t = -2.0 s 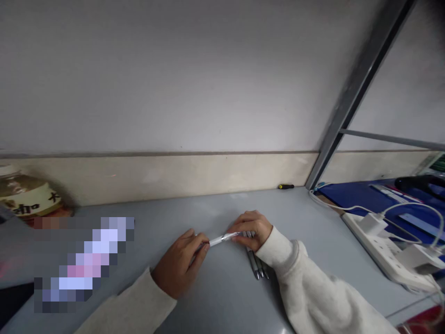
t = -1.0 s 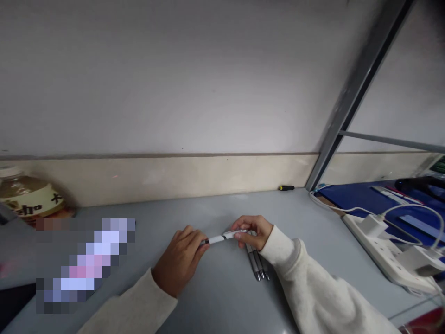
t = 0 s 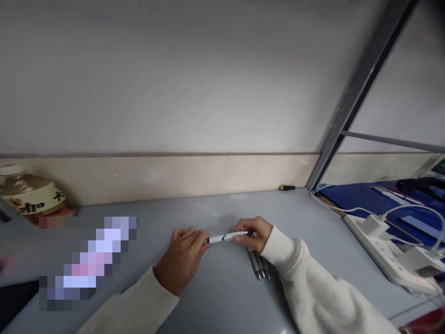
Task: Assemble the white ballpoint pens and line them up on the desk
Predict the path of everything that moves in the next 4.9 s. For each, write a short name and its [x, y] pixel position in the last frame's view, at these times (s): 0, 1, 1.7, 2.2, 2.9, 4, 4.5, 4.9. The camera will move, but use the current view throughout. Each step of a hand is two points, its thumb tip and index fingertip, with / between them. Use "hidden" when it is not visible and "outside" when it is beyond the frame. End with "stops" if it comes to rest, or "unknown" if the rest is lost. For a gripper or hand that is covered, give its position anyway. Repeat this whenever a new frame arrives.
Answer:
white ballpoint pen with grey grip: [218, 238] [218, 239] [218, 240] [222, 234] [252, 233] [242, 253] [246, 252] [248, 254]
left hand: [208, 242]/[209, 249] [209, 242]/[210, 248] [207, 243]/[208, 254] [212, 243]/[214, 248] [194, 234]/[193, 242] [200, 241]/[197, 243] [200, 237]/[199, 236] [199, 238]/[198, 235]
right hand: [231, 239]/[236, 241] [229, 242]/[233, 240] [228, 247]/[225, 233] [235, 224]/[230, 226] [250, 205]/[245, 199] [238, 225]/[238, 217] [240, 242]/[235, 226] [245, 226]/[242, 214]

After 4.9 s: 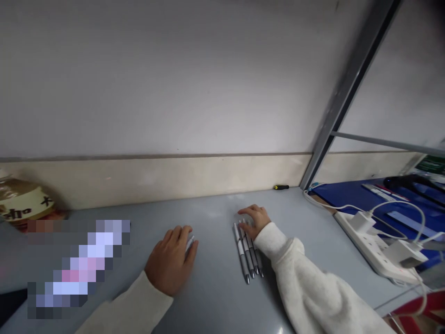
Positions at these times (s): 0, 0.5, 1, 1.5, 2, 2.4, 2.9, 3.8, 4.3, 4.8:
white ballpoint pen with grey grip: [188, 245] [188, 246] [189, 246] [194, 246] [206, 244] [209, 237] [207, 236] [209, 238] [210, 236] [210, 235]
left hand: [193, 240]/[193, 237] [186, 248]/[190, 238] [184, 251]/[193, 242] [199, 243]/[205, 241] [208, 247]/[211, 241] [204, 239]/[203, 241] [198, 238]/[200, 248] [202, 240]/[204, 247] [202, 239]/[203, 246] [201, 238]/[202, 242]
right hand: [240, 226]/[237, 214] [245, 226]/[239, 219] [249, 224]/[241, 218] [240, 221]/[238, 215] [220, 240]/[221, 237] [224, 228]/[226, 244] [220, 237]/[218, 230] [224, 231]/[228, 243] [222, 238]/[224, 234] [224, 239]/[223, 228]

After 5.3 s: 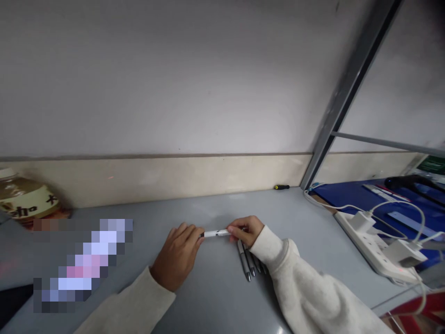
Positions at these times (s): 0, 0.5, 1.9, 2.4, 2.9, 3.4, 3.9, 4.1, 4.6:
right hand: [225, 231]/[224, 235] [234, 233]/[227, 227] [228, 233]/[226, 229] [224, 238]/[223, 233] [226, 231]/[229, 234] [226, 237]/[227, 228] [228, 225]/[232, 230] [228, 224]/[236, 239] [225, 237]/[226, 228]

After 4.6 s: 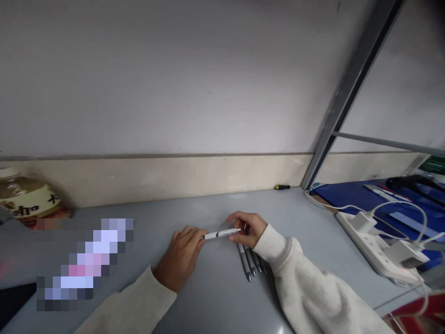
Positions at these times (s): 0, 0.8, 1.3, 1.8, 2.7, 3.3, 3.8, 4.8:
white ballpoint pen with grey grip: [212, 235] [212, 237] [218, 232] [245, 235] [246, 236] [224, 256] [234, 257] [235, 254]
left hand: [205, 239]/[210, 242] [205, 240]/[203, 253] [208, 242]/[209, 246] [208, 243]/[212, 244] [210, 243]/[212, 247] [216, 262]/[222, 252] [224, 274]/[238, 254] [225, 273]/[237, 255]
right hand: [226, 237]/[227, 228] [224, 240]/[223, 233] [230, 221]/[227, 225] [243, 206]/[239, 203] [238, 208]/[235, 204] [238, 228]/[235, 226] [244, 231]/[242, 219] [239, 236]/[238, 223]

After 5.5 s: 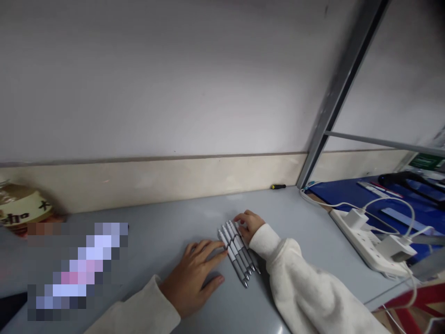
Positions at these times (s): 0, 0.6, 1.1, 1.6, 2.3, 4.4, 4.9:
bunch of white ballpoint pens: [238, 250] [238, 251] [238, 251] [232, 240] [234, 240] [222, 262] [219, 261]
left hand: [220, 276]/[231, 255] [220, 277]/[232, 253] [216, 264]/[224, 254] [210, 249]/[215, 248] [208, 246]/[212, 247] [236, 255]/[224, 258] [234, 250]/[219, 258]
right hand: [242, 230]/[233, 222] [241, 229]/[232, 221] [222, 249]/[231, 218] [234, 254]/[220, 224] [237, 248]/[228, 242] unknown

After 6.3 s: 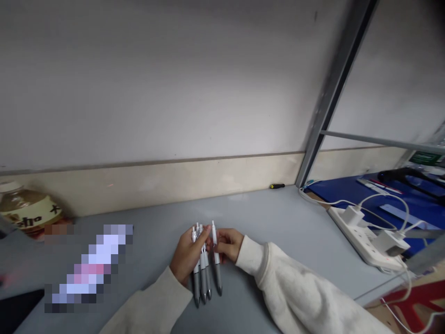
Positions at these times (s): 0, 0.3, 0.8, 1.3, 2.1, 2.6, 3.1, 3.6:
white ballpoint pen with grey grip: [216, 258] [218, 255] [219, 255] [220, 254] [219, 253] [222, 242] [231, 230] [234, 229]
left hand: [214, 226]/[208, 240] [207, 227]/[200, 241] [204, 232]/[199, 231] [203, 226]/[206, 223] [208, 232]/[210, 230] [207, 234]/[207, 232] stops
right hand: [210, 251]/[209, 247] [214, 250]/[213, 245] [213, 253]/[213, 246] [215, 250]/[213, 248] [213, 258]/[206, 258] [216, 239]/[216, 233] [227, 219]/[226, 213] [228, 218]/[227, 212]

